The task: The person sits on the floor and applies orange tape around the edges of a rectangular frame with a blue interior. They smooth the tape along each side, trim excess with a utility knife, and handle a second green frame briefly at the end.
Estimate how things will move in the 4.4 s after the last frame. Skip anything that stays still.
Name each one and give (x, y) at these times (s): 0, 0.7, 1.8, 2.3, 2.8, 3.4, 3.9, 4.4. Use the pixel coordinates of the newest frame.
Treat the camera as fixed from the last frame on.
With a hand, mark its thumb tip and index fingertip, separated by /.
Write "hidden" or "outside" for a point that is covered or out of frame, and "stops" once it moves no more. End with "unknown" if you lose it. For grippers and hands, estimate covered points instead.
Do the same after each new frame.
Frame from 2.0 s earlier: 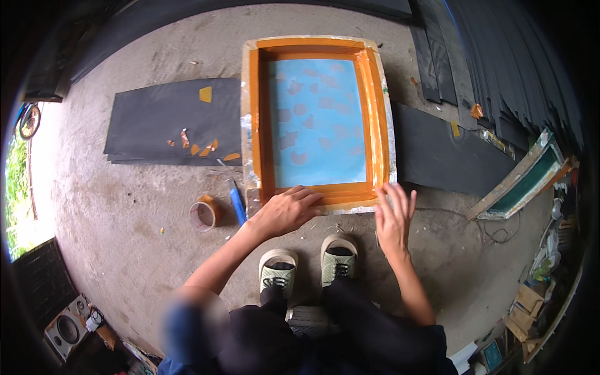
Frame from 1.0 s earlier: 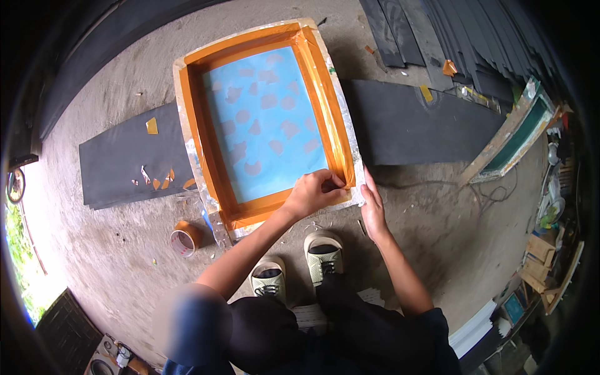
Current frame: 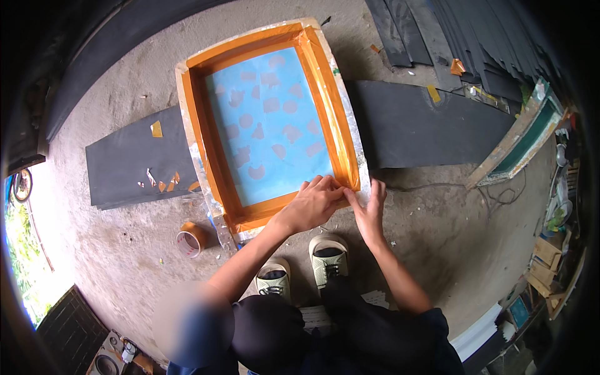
left hand: (336, 206)/(346, 190) (345, 215)/(351, 191) (354, 199)/(344, 191) (346, 189)/(335, 181) (229, 196)/(204, 174) (223, 163)/(202, 140) (217, 158)/(197, 137) (223, 154)/(193, 139)
right hand: (351, 189)/(365, 175) (363, 194)/(371, 179) (369, 189)/(368, 177) (363, 176)/(366, 165) (344, 158)/(361, 131) (316, 67)/(314, 39) (329, 96)/(329, 66) (343, 133)/(369, 107)

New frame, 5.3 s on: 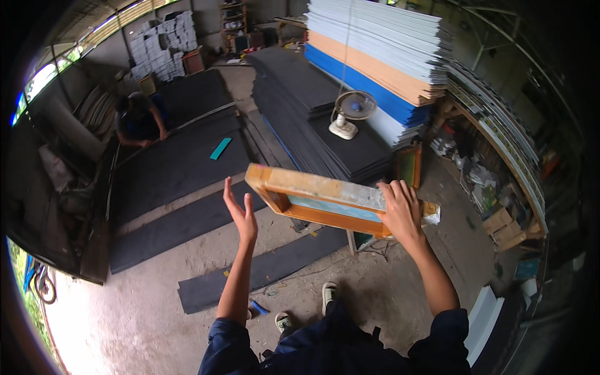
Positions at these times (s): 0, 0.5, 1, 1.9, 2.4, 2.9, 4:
orange-taped screen frame with blue mesh: (336, 204) (441, 228) (475, 209) (470, 182) (444, 180) (416, 183) (408, 183)
left hand: (248, 193)/(228, 179) (447, 224)/(446, 207) (476, 200)/(468, 189) (471, 176)/(466, 171) (443, 176)/(436, 174) (411, 177)/(405, 177) (417, 232)/(411, 234)
right hand: (379, 209)/(382, 184) (459, 233)/(464, 226) (500, 215)/(509, 202) (478, 175)/(478, 164) (456, 174)/(453, 166) (429, 175)/(425, 167) (426, 197)/(422, 196)

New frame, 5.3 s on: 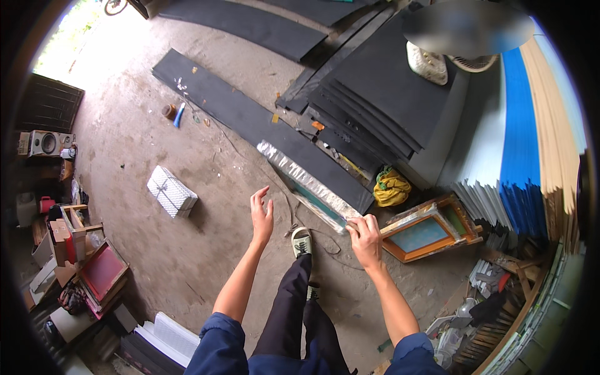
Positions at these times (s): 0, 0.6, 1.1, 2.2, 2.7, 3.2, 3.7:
worn wooden screen frame with green mesh: (309, 191) (385, 315) (167, 287) outside outside (220, 77) (240, 103)
left hand: (271, 201)/(267, 187) (319, 324)/(311, 301) (119, 302)/(102, 277) unknown
right hand: (350, 228)/(352, 221) outside (113, 372)/(82, 368) outside outside/(211, 2) (234, 105)/(250, 118) (250, 127)/(258, 135)

